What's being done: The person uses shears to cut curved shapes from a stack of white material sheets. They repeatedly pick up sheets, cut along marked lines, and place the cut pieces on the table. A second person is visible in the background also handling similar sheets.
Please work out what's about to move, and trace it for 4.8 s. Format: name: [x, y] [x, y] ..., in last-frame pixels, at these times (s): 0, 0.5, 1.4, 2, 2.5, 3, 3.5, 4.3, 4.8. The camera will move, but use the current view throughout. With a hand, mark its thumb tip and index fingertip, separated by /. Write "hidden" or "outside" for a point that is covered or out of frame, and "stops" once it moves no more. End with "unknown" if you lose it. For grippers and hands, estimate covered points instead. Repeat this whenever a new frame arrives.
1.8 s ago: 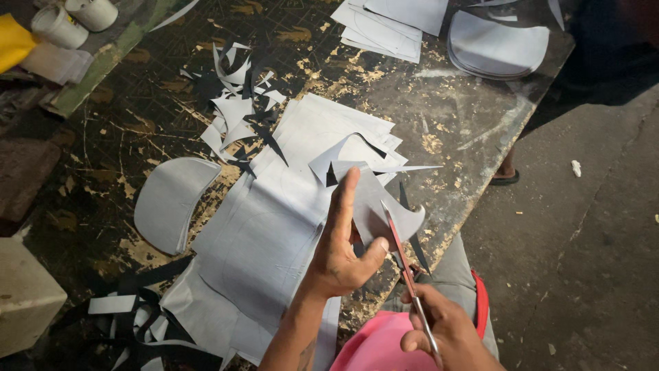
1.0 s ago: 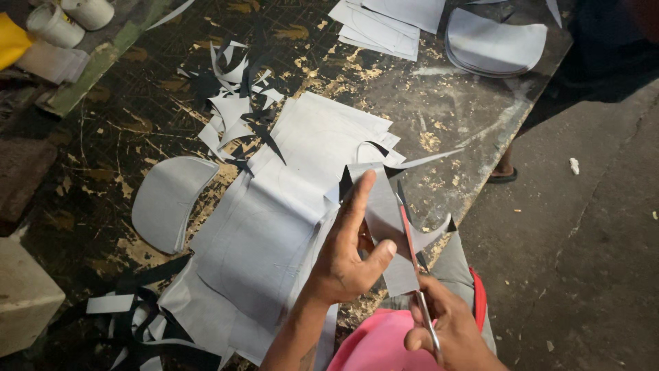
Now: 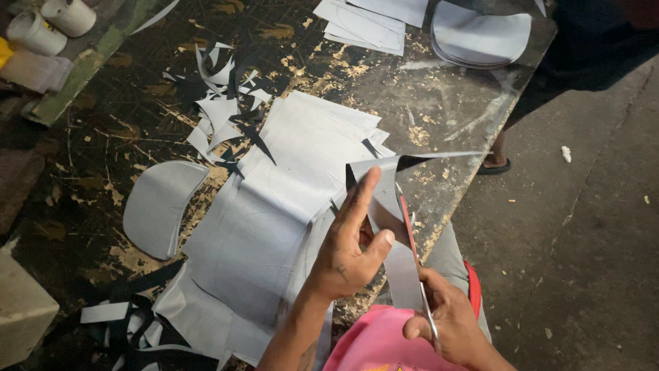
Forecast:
long white material strip: [390, 225] [393, 224] [391, 198] [390, 201] [386, 200] [388, 201] stops
right hand: [405, 330]/[402, 275] [398, 321]/[406, 276] [400, 328]/[409, 284] [396, 326]/[407, 288] [398, 333]/[407, 287] [395, 326]/[408, 288] [402, 339]/[408, 275] [400, 331]/[408, 282] [396, 324]/[408, 284]

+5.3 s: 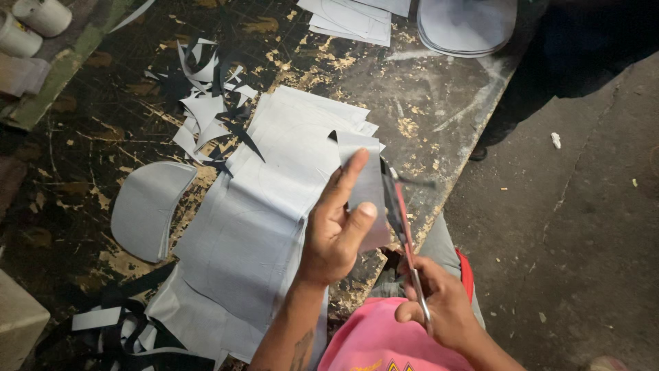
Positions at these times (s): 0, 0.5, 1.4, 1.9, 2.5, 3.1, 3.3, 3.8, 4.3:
red-bladed metal shears: [408, 250] [419, 252] [410, 265] [409, 257] [403, 260] [406, 257] [404, 253] [410, 251] [413, 245]
long white material strip: [369, 191] [382, 219] [380, 201] [385, 203] [382, 215] [394, 209] [390, 209] [388, 226] [267, 211]
left hand: [370, 206]/[360, 155] [379, 237]/[382, 191] [379, 239]/[359, 171] [382, 244]/[365, 178] [367, 214]/[363, 177] [377, 230]/[369, 169] [376, 230]/[366, 168] [387, 254]/[379, 194] [251, 208]/[244, 183]
right hand: [390, 316]/[400, 275] [400, 306]/[406, 263] [393, 325]/[394, 268] [399, 317]/[395, 264] [389, 318]/[395, 273] [390, 328]/[395, 270] [389, 322]/[396, 274] [390, 315]/[393, 272] [401, 286]/[401, 258]

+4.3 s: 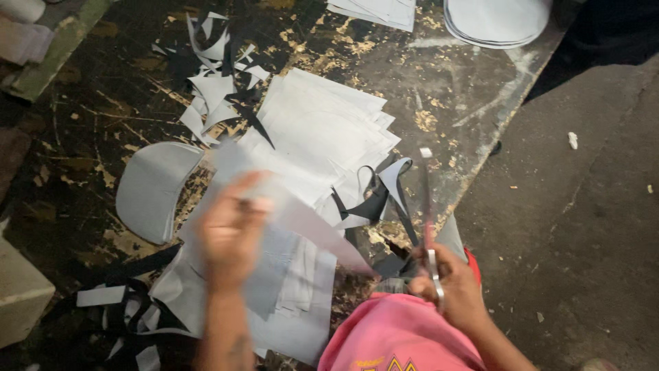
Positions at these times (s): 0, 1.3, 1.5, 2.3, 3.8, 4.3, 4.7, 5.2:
red-bladed metal shears: [429, 242] [473, 238] [484, 239] [460, 205] [428, 254] [431, 260] stops
long white material strip: [293, 214] [9, 31] outside outside [128, 249] stops
pointed white material offcut: [393, 181] [393, 181] [393, 181] [393, 181] [389, 183] [432, 196] stops
left hand: [266, 199]/[259, 171] outside outside outside [364, 207]/[363, 176] [405, 220]/[408, 165] [400, 221]/[406, 163] [399, 222]/[404, 165]
right hand: [414, 283]/[415, 254] [448, 266]/[460, 259] [451, 272]/[463, 262] [438, 238]/[444, 223] [424, 306]/[423, 276] [421, 324]/[421, 275] stops

